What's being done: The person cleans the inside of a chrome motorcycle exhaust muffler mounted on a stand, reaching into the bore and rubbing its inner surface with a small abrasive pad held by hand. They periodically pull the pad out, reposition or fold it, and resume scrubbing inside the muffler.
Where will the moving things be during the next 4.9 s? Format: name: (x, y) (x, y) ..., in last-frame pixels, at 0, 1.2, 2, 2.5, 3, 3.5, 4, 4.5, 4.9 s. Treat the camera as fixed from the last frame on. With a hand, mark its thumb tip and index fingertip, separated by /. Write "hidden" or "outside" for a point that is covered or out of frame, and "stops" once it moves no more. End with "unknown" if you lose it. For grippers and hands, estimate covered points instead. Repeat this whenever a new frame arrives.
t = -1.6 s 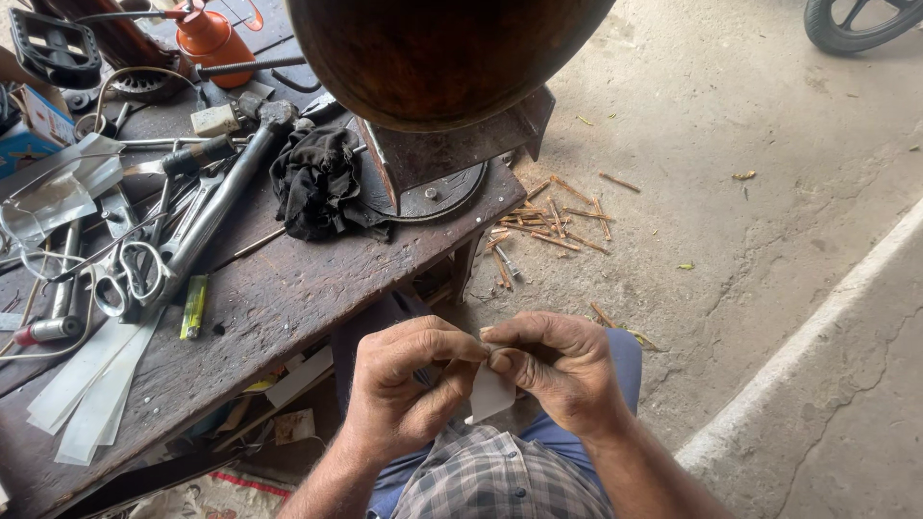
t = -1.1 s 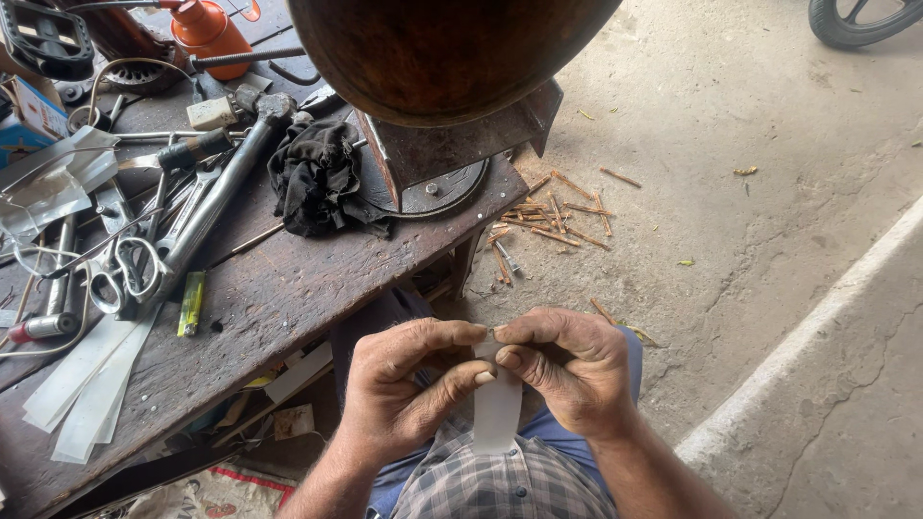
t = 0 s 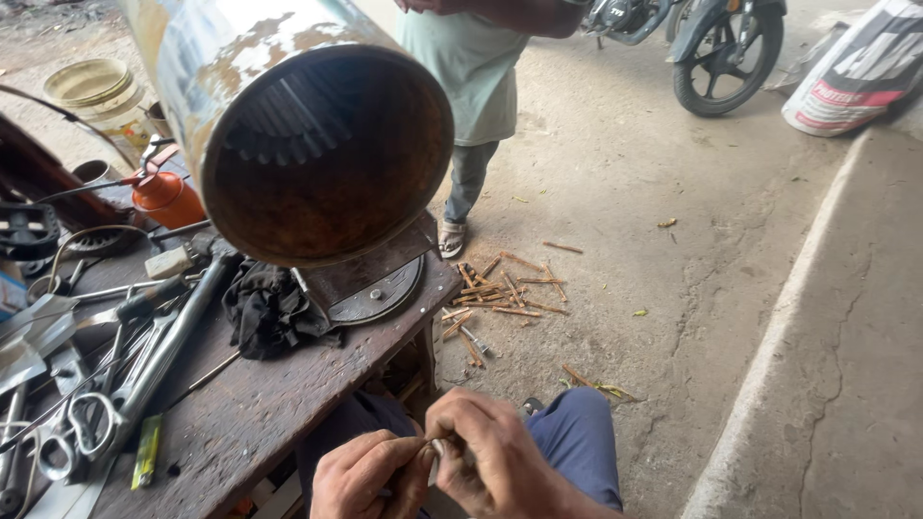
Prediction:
chrome cylindrical muffler with peeling paint on a swivel cradle: (296, 108) (296, 108) (296, 108) (296, 108) (296, 108) (296, 108) (261, 61) (248, 63) (243, 55)
translucent white strip: (434, 454) (438, 478) (417, 426) (411, 450) (385, 432) (418, 322) hidden hidden hidden
left hand: (432, 451)/(421, 443) (432, 454)/(425, 443) (404, 426)/(410, 416) (394, 450)/(400, 437) (353, 427)/(361, 425) (317, 313)/(299, 287) (373, 250)/(366, 256) (398, 243)/(387, 247) (386, 245)/(376, 246)
right hand: (434, 446)/(442, 443) (436, 447)/(433, 436) (419, 426)/(414, 417) (414, 452)/(404, 427) (397, 461)/(376, 417) (433, 353)/(419, 305) (394, 124)/(384, 100) (396, 119)/(402, 115) (373, 116)/(379, 107)

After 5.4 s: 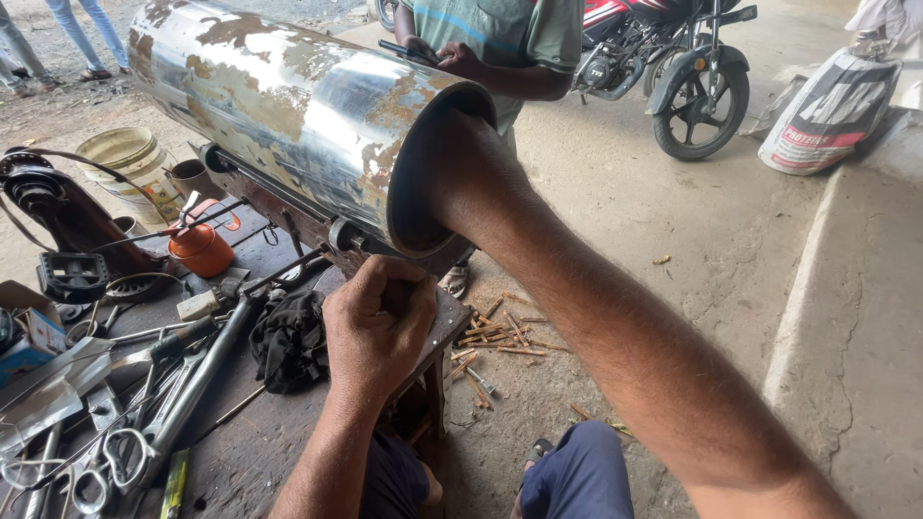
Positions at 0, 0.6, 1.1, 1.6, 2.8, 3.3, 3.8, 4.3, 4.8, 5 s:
chrome cylindrical muffler with peeling paint on a swivel cradle: (317, 118) (314, 116) (316, 116) (314, 113) (306, 115) (300, 117) (281, 112) (262, 111) (235, 111) (224, 110)
left hand: (427, 281)/(419, 285) (426, 287)/(416, 286) (418, 289)/(413, 283) (399, 291)/(395, 286) (379, 297)/(374, 292) (375, 295)/(369, 292) (354, 292)/(348, 288) (333, 292)/(327, 284) (306, 286)/(300, 281) (295, 285)/(288, 279)
right hand: (425, 159)/(428, 149) (428, 183)/(427, 171) (409, 183)/(407, 163) (383, 190)/(384, 166) (398, 197)/(408, 181) (412, 203)/(417, 194) (374, 180)/(375, 182) (349, 180)/(361, 194) (317, 179)/(323, 187) (303, 172)/(302, 173)

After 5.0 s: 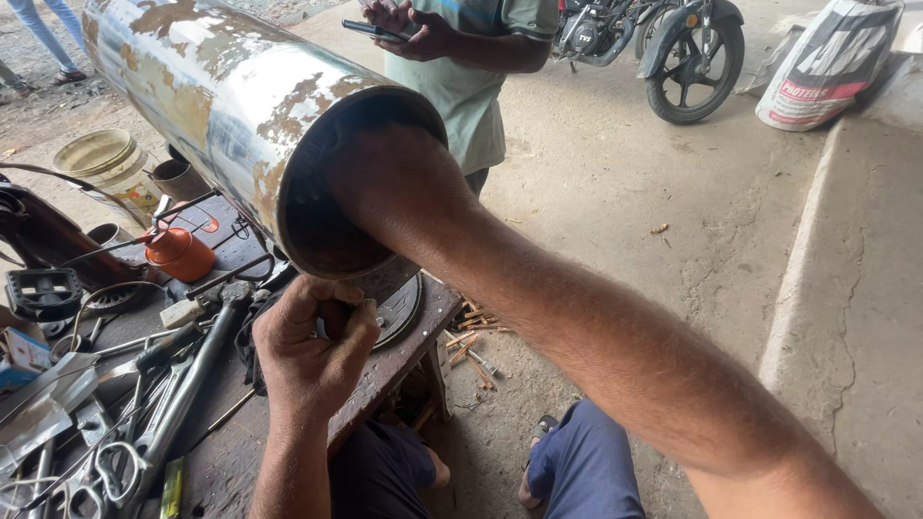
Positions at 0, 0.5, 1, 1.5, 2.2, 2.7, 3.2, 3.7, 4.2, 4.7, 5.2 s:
chrome cylindrical muffler with peeling paint on a swivel cradle: (268, 115) (276, 116) (342, 122) (339, 121) (363, 132) (334, 114) (283, 173) (304, 156) (301, 154) (309, 150) (325, 153)
left hand: (364, 307)/(358, 303) (376, 294)/(368, 291) (448, 300)/(443, 291) (446, 300)/(442, 292) (451, 305)/(446, 303) (562, 234)/(534, 185) (419, 350)/(407, 341) (303, 240)/(298, 211) (295, 210)/(293, 218) (312, 195)/(310, 198) (226, 423)/(216, 422)
right hand: (357, 178)/(355, 179) (406, 160)/(395, 151) (447, 171)/(454, 171) (445, 170)/(440, 162) (552, 253)/(557, 247) (551, 327)/(560, 300) (536, 314)/(540, 298) (385, 345)/(390, 314) (394, 335)/(395, 312) (395, 334)/(394, 311) (405, 340)/(397, 315)

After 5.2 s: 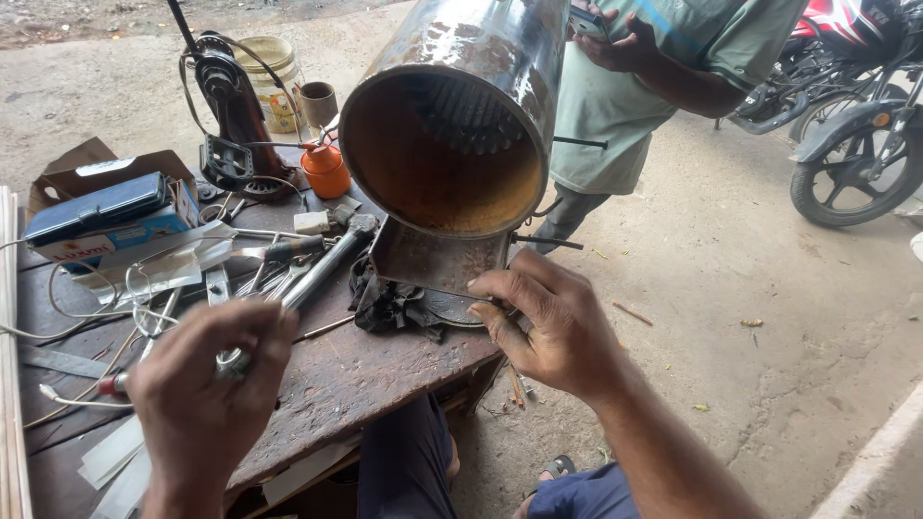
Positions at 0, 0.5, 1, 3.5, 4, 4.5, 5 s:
chrome cylindrical muffler with peeling paint on a swivel cradle: (461, 108) (516, 65) (464, 84) (464, 84) (492, 68) (535, 120) (536, 115)
translucent white strip: hidden hidden (147, 428) (131, 368) (146, 359) (381, 393) (482, 438)
left hand: (287, 319)/(280, 313) (207, 412)/(195, 402) (151, 457)/(102, 442) (182, 428)/(167, 401) (203, 420)/(195, 404) (349, 448)/(350, 438) (448, 474)/(450, 465)
right hand: (471, 314)/(475, 286) (312, 286)/(302, 206) (406, 457)/(394, 419) (533, 400)/(531, 380) (577, 270)/(599, 227) (468, 358)/(501, 281) (531, 451)/(501, 402)

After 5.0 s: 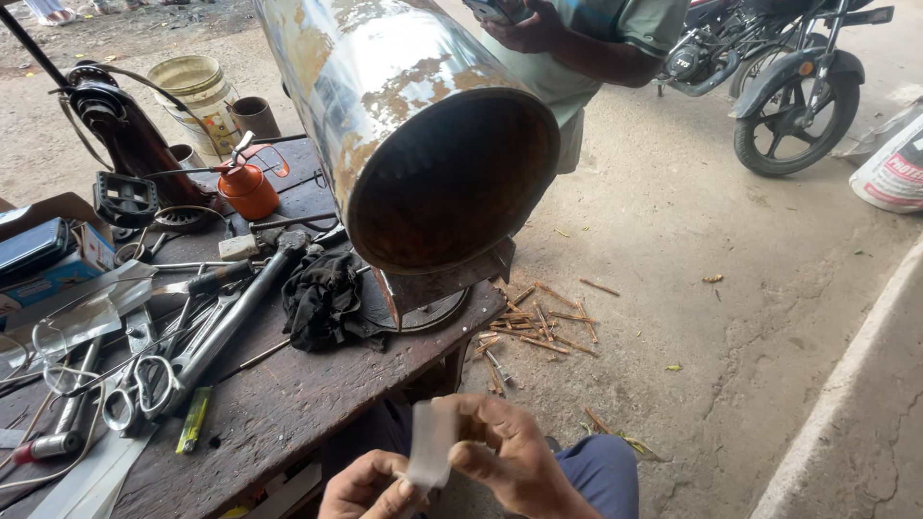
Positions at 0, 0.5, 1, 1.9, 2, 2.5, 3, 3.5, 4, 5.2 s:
chrome cylindrical muffler with peeling paint on a swivel cradle: (411, 118) (411, 118) (402, 107) (403, 101) (407, 99) (415, 110) stops
translucent white strip: (431, 444) (444, 433) (444, 428) (447, 434) (439, 434) (451, 466) (483, 462) (473, 483) (470, 473) (465, 474)
left hand: (407, 484)/(409, 475) (419, 474)/(422, 469) (418, 475)/(420, 471) (420, 478)/(420, 475) (415, 479)/(416, 476) (427, 477)/(427, 472) (445, 439)/(443, 397) (459, 447)/(461, 438) (458, 446)/(458, 432) (452, 458)/(448, 447)
right hand: (464, 455)/(441, 406) (449, 379)/(472, 313) (469, 257)/(470, 201) (476, 239)/(467, 188) (467, 244)/(464, 201) (479, 478)/(466, 428) (469, 450)/(484, 370) (476, 445)/(464, 433) (474, 441)/(468, 428) (465, 451)/(466, 447)

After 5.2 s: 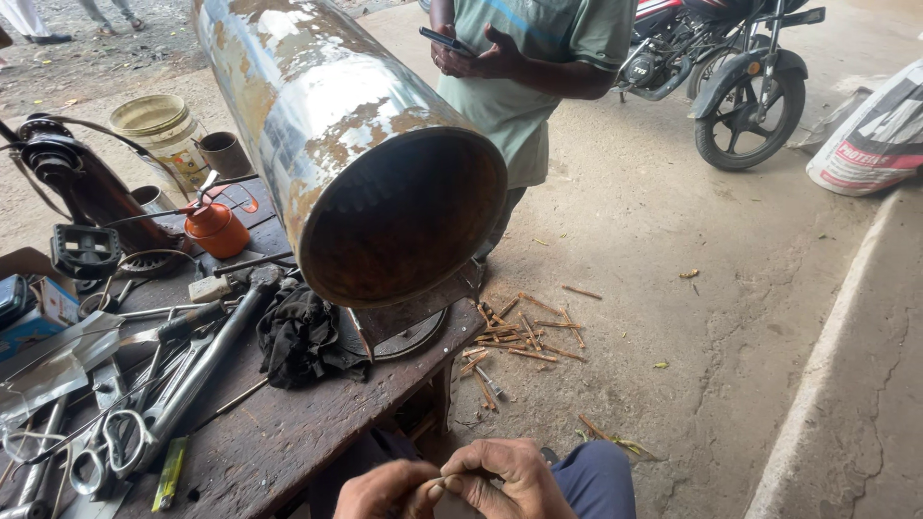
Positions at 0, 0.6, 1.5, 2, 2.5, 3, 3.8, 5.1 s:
translucent white strip: (451, 505) (443, 489) outside (447, 515) (442, 493) (458, 481) (468, 505) outside
left hand: (438, 489)/(433, 477) (435, 469)/(424, 479) (454, 493)/(457, 492) (441, 497)/(429, 487) (428, 474)/(418, 493) (433, 505)/(440, 490) (434, 464)/(421, 418) (465, 504)/(462, 483)
right hand: (449, 481)/(450, 477) (453, 485)/(458, 476) (471, 503)/(459, 488) (455, 512)/(445, 492) (450, 488)/(457, 483) (484, 440)/(471, 433) (474, 507)/(481, 445) (484, 495)/(481, 484)

